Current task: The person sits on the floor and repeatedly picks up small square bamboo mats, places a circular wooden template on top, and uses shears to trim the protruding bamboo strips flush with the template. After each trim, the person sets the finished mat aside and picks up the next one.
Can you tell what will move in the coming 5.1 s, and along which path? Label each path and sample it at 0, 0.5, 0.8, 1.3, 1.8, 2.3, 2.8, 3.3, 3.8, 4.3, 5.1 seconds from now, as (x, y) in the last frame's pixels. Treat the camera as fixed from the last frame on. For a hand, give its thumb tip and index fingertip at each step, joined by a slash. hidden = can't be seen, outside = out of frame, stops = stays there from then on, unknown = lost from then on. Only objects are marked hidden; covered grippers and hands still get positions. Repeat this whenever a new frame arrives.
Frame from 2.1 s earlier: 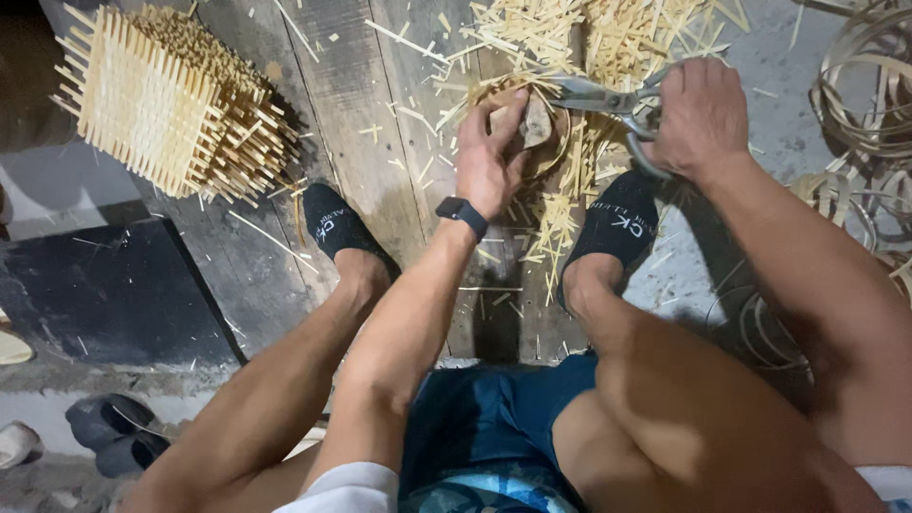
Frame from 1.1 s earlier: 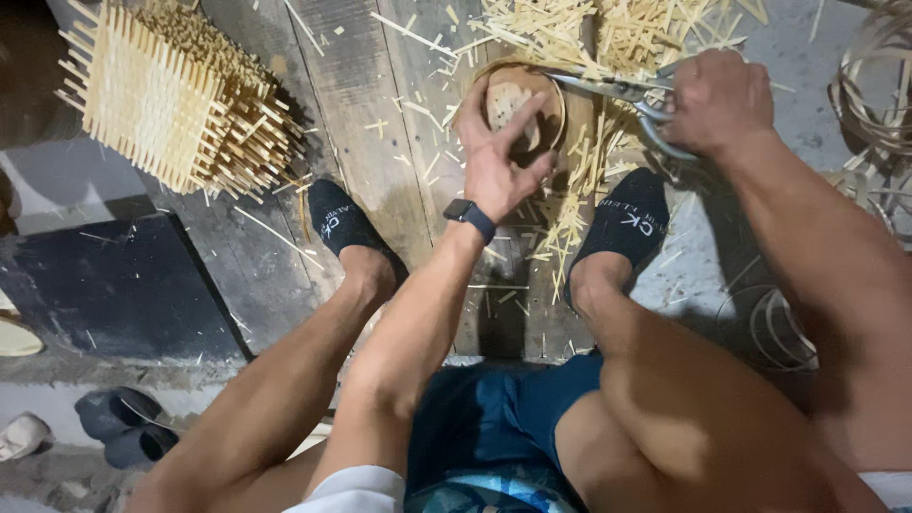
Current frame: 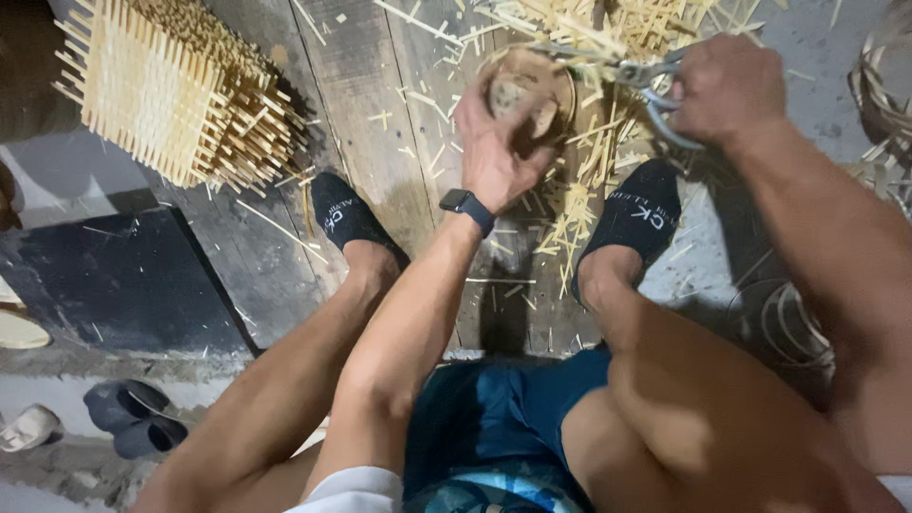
large metal shears: (630, 73) (636, 71) (633, 69) (755, 1) stops
round wooden template with block handle: (526, 94) (526, 97) (533, 99) (550, 118) (541, 124) (536, 121) (560, 130) (599, 117) (527, 105) (535, 97) hidden
round rimmed woven bamboo mat: (522, 48) (523, 49) (528, 52) (554, 66) (548, 125) (537, 121) (540, 93) hidden hidden hidden hidden
square woven bamboo mat: (142, 91) (142, 91) (142, 91) (142, 91) (142, 91) (142, 91) (142, 91) (142, 91) (142, 91) (156, 74) (530, 107)
left hand: (541, 150)/(546, 94) (540, 145)/(550, 111) (539, 147)/(554, 119) (529, 80)/(529, 59) (504, 105)/(512, 93) (507, 157)/(508, 143) (509, 93)/(509, 96) outside (422, 87)/(402, 67) (151, 123)/(144, 125) (482, 124)/(445, 98)
right hand: (661, 99)/(690, 84) (675, 93)/(697, 71) (665, 94)/(684, 70) (636, 105)/(650, 76) (591, 123)/(594, 129) (582, 134)/(584, 149) (547, 151)/(560, 132) (622, 124)/(608, 106) (550, 116)/(549, 106) (587, 116)/(582, 137) (579, 114)/(594, 103)

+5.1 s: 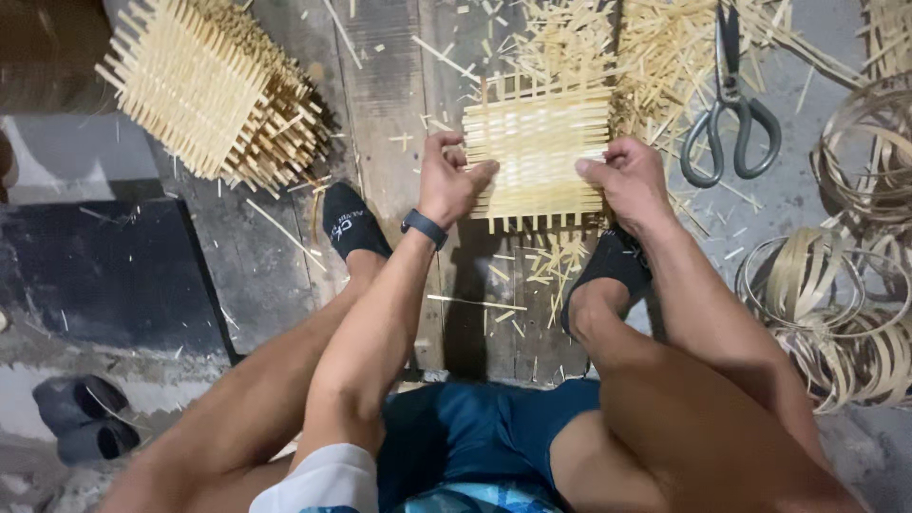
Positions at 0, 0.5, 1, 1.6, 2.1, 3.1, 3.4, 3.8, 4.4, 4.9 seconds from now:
square woven bamboo mat: (539, 154) (525, 168) (541, 156) (541, 156) (541, 156) (541, 156) (541, 156) (541, 156) (541, 156) (556, 163)
thin bamboo ring: hidden hidden (877, 262) (655, 313) (610, 254) (549, 150) (543, 159) (540, 156) (545, 154) (555, 160)
left hand: (493, 164)/(461, 138) (482, 179)/(442, 144) (544, 172)/(536, 146) (582, 174)/(628, 230) (524, 121)/(559, 182) (489, 135)/(487, 131) (491, 157)/(483, 147) (489, 152)/(480, 144) (495, 145)/(488, 138) (561, 100)/(557, 94)
right hand: (579, 166)/(593, 159) (676, 171)/(711, 150) (904, 202)/(900, 202) (626, 260)/(628, 242) (573, 179)/(588, 152) (604, 143)/(609, 133) (595, 150)/(602, 140) (592, 144)/(598, 138) (594, 144)/(600, 137) (540, 206)/(536, 225)

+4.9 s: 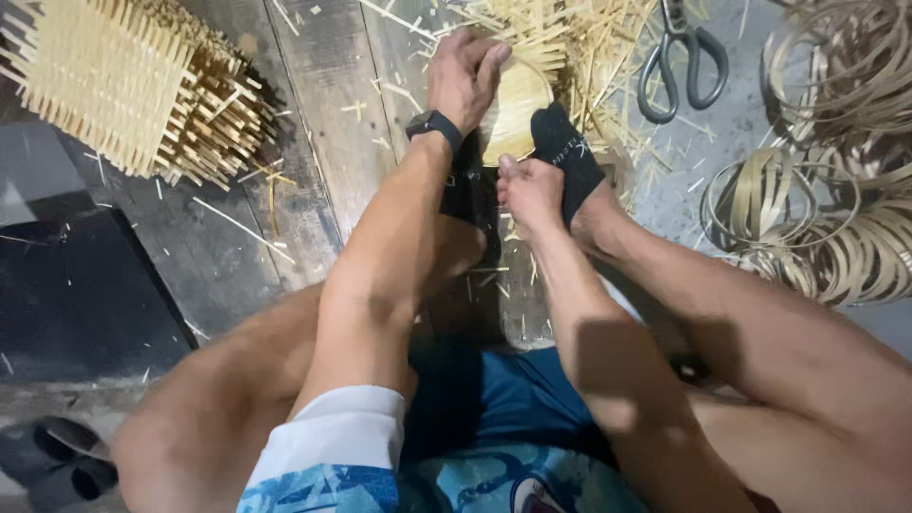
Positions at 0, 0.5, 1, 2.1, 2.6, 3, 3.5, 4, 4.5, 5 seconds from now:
large metal shears: (675, 21) (675, 21) (675, 21) (637, 94) (613, 111) (598, 98) (593, 79) (565, 68) (574, 68) (581, 73)
square woven bamboo mat: (513, 103) (511, 107) (509, 102) (521, 57) (501, 43) (505, 48) (485, 47) (485, 46) (480, 43) (484, 49)
thin bamboo ring: (510, 105) (511, 114) (504, 100) (496, 101) (498, 93) (512, 97) (502, 92) (505, 95) (488, 91) (485, 92)
left hand: (509, 37)/(504, 33) (512, 36)/(497, 58) (511, 78)/(498, 43) (506, 144)/(506, 83) (511, 132)/(491, 76) (523, 139)/(519, 84) (519, 131)/(489, 71) (489, 138)/(510, 80) (507, 136)/(500, 81) (497, 120)/(461, 66)
right hand: (501, 157)/(500, 176) (543, 80)/(550, 88) (703, 20)/(715, 23) (614, 130)/(623, 146) (595, 154)/(617, 165) (623, 133)/(646, 121) (611, 107)/(638, 80) (606, 95)/(634, 79) (607, 103)/(630, 86) (605, 102)/(625, 77)

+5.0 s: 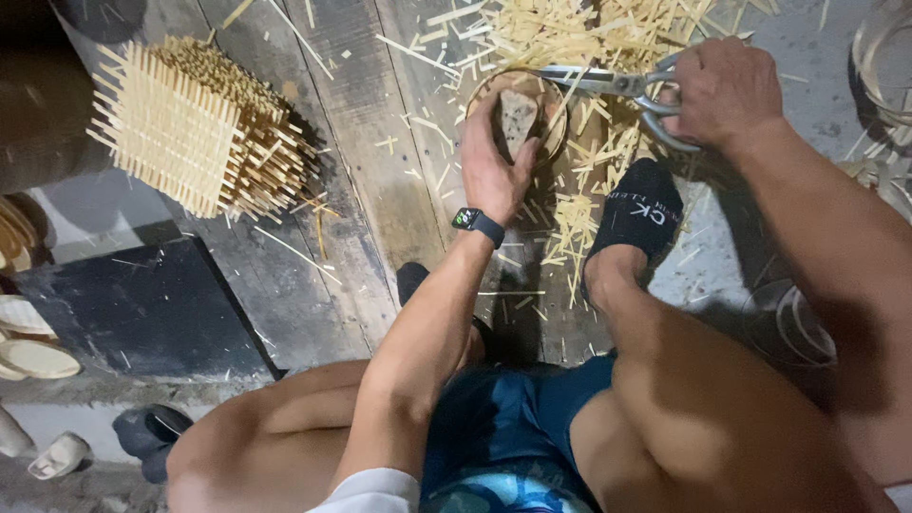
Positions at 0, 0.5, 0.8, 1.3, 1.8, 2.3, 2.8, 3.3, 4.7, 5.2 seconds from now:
large metal shears: (626, 84) (622, 82) (626, 75) (712, 39) (747, 16) stops
round wooden template with block handle: (517, 114) (524, 117) (518, 118) (522, 124) (557, 145) (535, 137) (568, 138) (597, 140) (514, 118) hidden
square woven bamboo mat: (513, 73) (516, 73) (519, 74) (524, 76) (566, 96) (536, 137) (544, 114) (466, 61) hidden hidden
square woven bamboo mat: (168, 128) (168, 128) (168, 128) (168, 128) (168, 128) (168, 128) (168, 128) (168, 128) (130, 97) (508, 120)
thin bamboo ring: (517, 114) (522, 117) (518, 118) (522, 124) (558, 139) (536, 137) (548, 119) (466, 61) hidden hidden
left hand: (531, 142)/(490, 91) (526, 151)/(523, 97) (528, 162)/(535, 103) (519, 134)/(496, 85) (540, 101)/(539, 94) (504, 163)/(510, 158) (530, 137)/(524, 115) (406, 42)/(411, 46) (122, 138)/(105, 158) (461, 134)/(427, 117)
right hand: (659, 108)/(682, 79) (652, 108)/(689, 71) (662, 112)/(686, 95) (696, 83)/(737, 65) (582, 135)/(590, 128) (584, 149)/(583, 148) (560, 154)/(582, 126) (624, 142)/(609, 133) (586, 119)/(577, 131) (562, 118)/(567, 108)

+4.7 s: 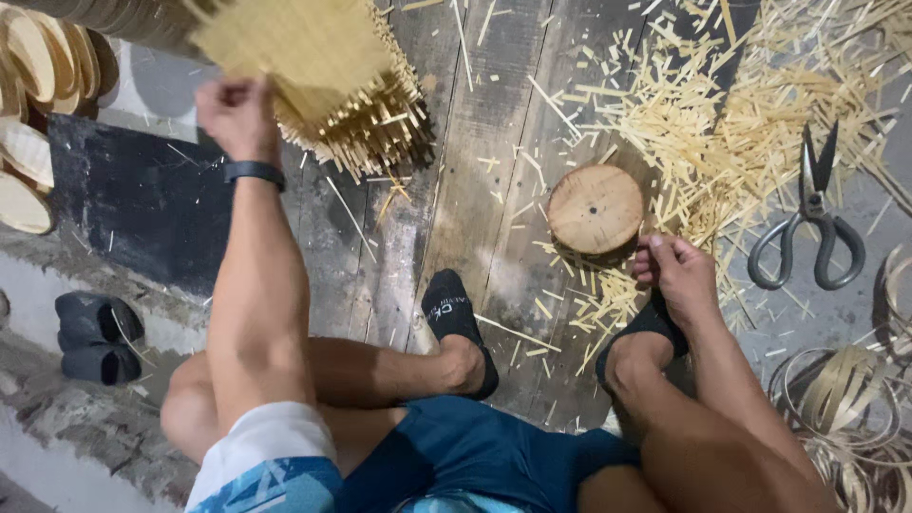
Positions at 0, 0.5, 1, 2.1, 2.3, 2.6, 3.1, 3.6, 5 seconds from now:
square woven bamboo mat: (296, 43) (604, 211) (586, 218) (613, 231) stops
thin bamboo ring: hidden hidden hidden hidden (721, 315) (702, 373) (677, 345) (632, 261) (605, 213)
left hand: (270, 70)/(246, 78) (553, 202)/(530, 175) (535, 216)/(523, 195) (658, 217)/(671, 217) (675, 205)/(697, 213) (657, 240)/(666, 275) (614, 182)/(626, 258) (598, 174)/(596, 206) (557, 200)/(552, 184)
right hand: (656, 238)/(642, 243) (645, 229)/(649, 223) (627, 237)/(637, 231) (848, 339)/(824, 337) (762, 385)/(783, 350) (684, 315)/(691, 302) (640, 270)/(651, 261) (724, 215)/(692, 243) (655, 208)/(663, 203)

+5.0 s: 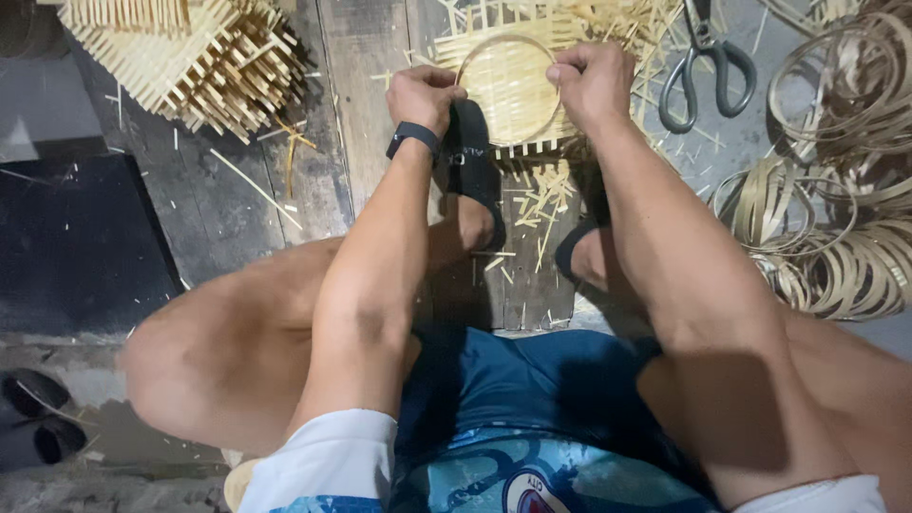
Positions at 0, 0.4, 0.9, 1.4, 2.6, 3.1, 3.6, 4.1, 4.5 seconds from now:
large metal shears: (701, 37) (701, 37) (701, 37) (701, 37) (690, 39) (626, 110) (611, 90) (605, 84) (589, 78)
round wooden template with block handle: hidden hidden hidden hidden (504, 75) (528, 93) stops
square woven bamboo mat: (510, 80) (510, 80) (526, 82) (522, 64) (523, 13) (550, 26) (535, 22) (534, 26) (530, 30)
thin bamboo ring: (509, 90) (510, 90) (525, 97) (523, 86) (504, 75) (527, 92) stops
left hand: (458, 91)/(448, 76) (462, 91)/(451, 81) (515, 31)/(514, 28) (520, 11)/(509, 23) (537, 103)/(505, 49) (545, 134)/(529, 73) (542, 121)/(526, 67) (538, 118)/(514, 66) (528, 124)/(532, 66)
right hand: (554, 68)/(559, 61) (555, 71)/(562, 61) (497, 143)/(502, 162) (551, 59)/(556, 65) (668, 109)/(710, 78) (623, 138)/(652, 112) (635, 117)/(655, 96) (627, 109)/(656, 92) (621, 107)/(648, 87)

